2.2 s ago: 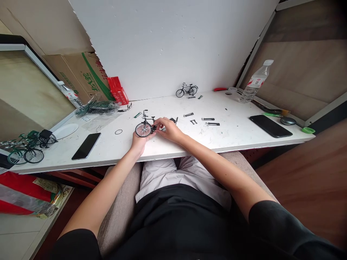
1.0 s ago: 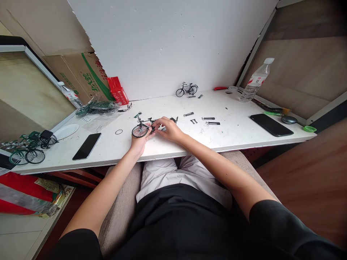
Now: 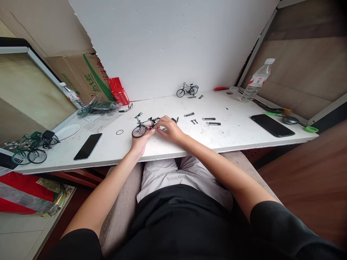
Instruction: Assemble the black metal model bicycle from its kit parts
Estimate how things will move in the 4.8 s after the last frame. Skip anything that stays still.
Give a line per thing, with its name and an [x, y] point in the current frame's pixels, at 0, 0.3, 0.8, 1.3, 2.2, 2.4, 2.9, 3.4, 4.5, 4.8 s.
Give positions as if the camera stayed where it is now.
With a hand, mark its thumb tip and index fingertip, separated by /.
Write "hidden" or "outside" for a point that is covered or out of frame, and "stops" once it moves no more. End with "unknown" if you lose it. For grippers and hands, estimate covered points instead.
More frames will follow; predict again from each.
left hand: [156, 130]/[151, 125] [154, 128]/[151, 126] [152, 126]/[150, 126] [152, 126]/[148, 125] [150, 125]/[147, 126] [150, 125]/[148, 126] [151, 125]/[147, 127] [153, 126]/[148, 127] [148, 124]/[145, 126] [148, 124]/[145, 126]
right hand: [156, 129]/[154, 130] [157, 127]/[154, 124] [157, 127]/[155, 128] [156, 128]/[155, 128] [160, 124]/[160, 130] [162, 125]/[161, 131] [162, 128]/[162, 132] [162, 129]/[161, 132] [163, 120]/[166, 108] [164, 117]/[163, 106]

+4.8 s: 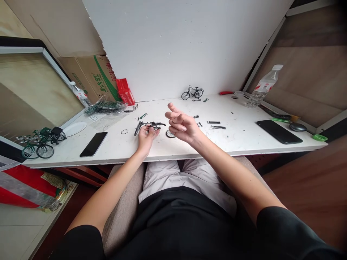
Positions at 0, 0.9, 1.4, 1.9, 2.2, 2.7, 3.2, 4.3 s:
small spoked model wheel: [170, 134] [170, 134] [170, 134] [170, 134] [170, 134] [170, 129] [159, 125] [153, 128]
right hand: [171, 119]/[171, 108] [179, 126]/[171, 101] [182, 126]/[172, 105] [175, 113]/[172, 99] [171, 134]/[169, 128] [172, 131]/[172, 133] [163, 126]/[159, 126] [164, 129]/[164, 130]

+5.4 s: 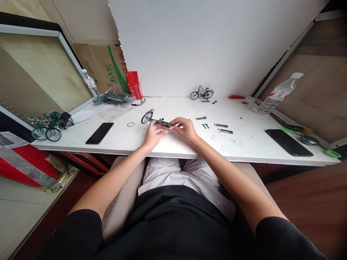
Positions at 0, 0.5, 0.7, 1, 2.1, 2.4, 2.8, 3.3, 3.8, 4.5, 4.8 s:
left hand: [169, 130]/[160, 123] [168, 130]/[160, 123] [168, 129]/[160, 124] [168, 129]/[160, 123] [165, 122]/[159, 122] [164, 123]/[157, 122] [162, 122]/[155, 122] [163, 123]/[156, 122] [164, 123]/[158, 122] stops
right hand: [169, 126]/[170, 125] [168, 127]/[170, 125] [168, 127]/[171, 126] [168, 128]/[172, 126] [172, 130]/[168, 133] [172, 127]/[169, 124] [183, 125]/[179, 124] [182, 131]/[181, 131] [185, 126]/[177, 123] [184, 127]/[178, 129] [184, 126]/[179, 126]

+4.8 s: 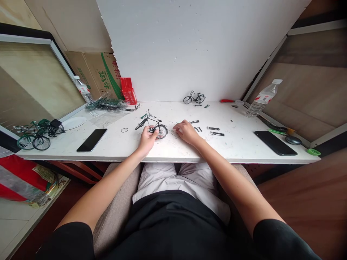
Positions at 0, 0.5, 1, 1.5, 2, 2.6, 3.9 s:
right hand: [178, 130]/[173, 130] [176, 131]/[176, 133] [180, 128]/[174, 127] [176, 127]/[174, 126] [172, 125]/[172, 125] [168, 132]/[169, 124] [168, 132]/[169, 125]

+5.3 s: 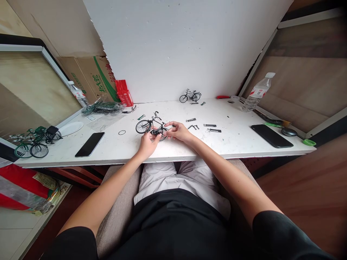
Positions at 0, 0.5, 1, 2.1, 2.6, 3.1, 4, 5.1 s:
black model bicycle frame with front wheel: [152, 126] [150, 125] [144, 125] stops
small spoked model wheel: [162, 134] [161, 133] [154, 129] [155, 129] stops
left hand: [162, 135]/[157, 130] [160, 134]/[154, 129] [153, 130]/[146, 128] [153, 130]/[147, 128] [154, 130]/[147, 128] stops
right hand: [163, 134]/[165, 127] [166, 123]/[168, 125] [163, 136]/[162, 137] [176, 128]/[174, 128] [208, 127]/[207, 125] [239, 124]/[237, 125] unknown

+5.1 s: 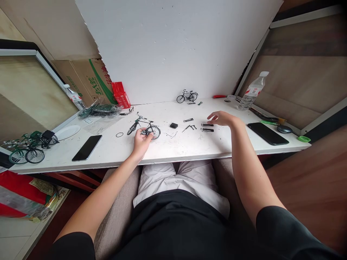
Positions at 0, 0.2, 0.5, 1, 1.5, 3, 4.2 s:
black model bicycle frame with front wheel: [143, 126] [143, 126] [143, 126] [143, 127] [145, 126] [146, 127] [99, 112]
small spoked model wheel: [155, 132] [154, 132] [155, 132] [155, 132] [156, 133] [157, 134] [113, 115]
small black box part: [173, 125] [173, 125] [173, 125] [173, 125] [176, 126] [192, 110] [179, 126]
left hand: [154, 132]/[146, 129] [153, 132]/[146, 129] [152, 133]/[146, 130] [153, 133]/[146, 130] [155, 134]/[148, 130] [157, 135]/[150, 130] [111, 115]/[101, 114]
right hand: [207, 123]/[207, 120] [198, 122]/[198, 118] [188, 131]/[185, 125] [182, 129]/[180, 126] [175, 130]/[173, 128] [192, 112]/[191, 105] [208, 103]/[211, 95]

